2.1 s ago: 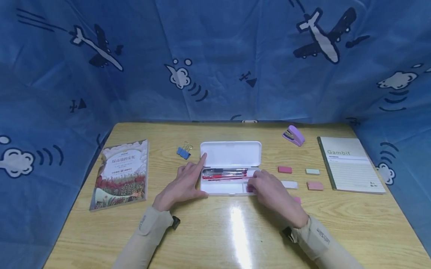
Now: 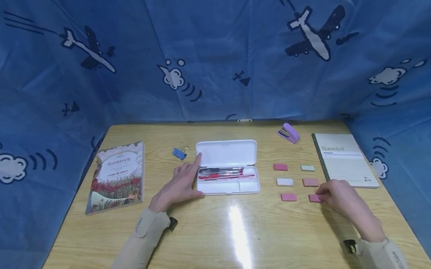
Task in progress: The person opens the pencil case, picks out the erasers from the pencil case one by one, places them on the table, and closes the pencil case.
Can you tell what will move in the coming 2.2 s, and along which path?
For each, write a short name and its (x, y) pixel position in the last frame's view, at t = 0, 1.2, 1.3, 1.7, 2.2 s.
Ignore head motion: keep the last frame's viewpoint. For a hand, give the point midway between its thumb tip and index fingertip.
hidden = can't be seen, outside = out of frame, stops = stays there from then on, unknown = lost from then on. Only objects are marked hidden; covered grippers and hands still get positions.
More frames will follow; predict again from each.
white pencil case: (228, 167) (228, 167) (228, 168) (228, 170) (228, 179)
right hand: (313, 194) (253, 147) (252, 145) (251, 148) (252, 168)

